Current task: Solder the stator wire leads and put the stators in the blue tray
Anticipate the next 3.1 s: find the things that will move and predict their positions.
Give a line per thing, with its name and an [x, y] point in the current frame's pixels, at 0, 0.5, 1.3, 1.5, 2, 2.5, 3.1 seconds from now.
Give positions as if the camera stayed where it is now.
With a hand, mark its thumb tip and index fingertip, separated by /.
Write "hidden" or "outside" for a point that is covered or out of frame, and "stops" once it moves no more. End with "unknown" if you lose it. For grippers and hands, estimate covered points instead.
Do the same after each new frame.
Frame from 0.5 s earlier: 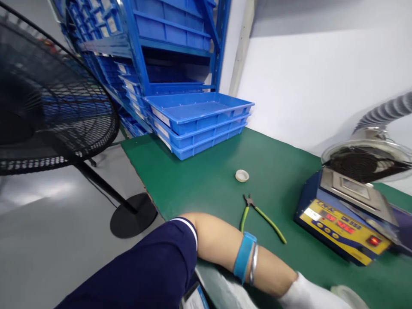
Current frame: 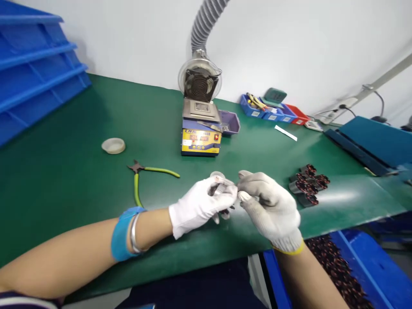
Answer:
black stator with copper windings: [222, 203] [221, 199] [219, 195] [219, 197] [223, 192] [234, 202] [240, 200]
right hand: [240, 193]/[238, 196] [241, 208]/[251, 197] [243, 207]/[248, 196] [243, 209]/[250, 199] [220, 201]/[225, 177] [232, 212]/[240, 188] [233, 208]/[241, 187]

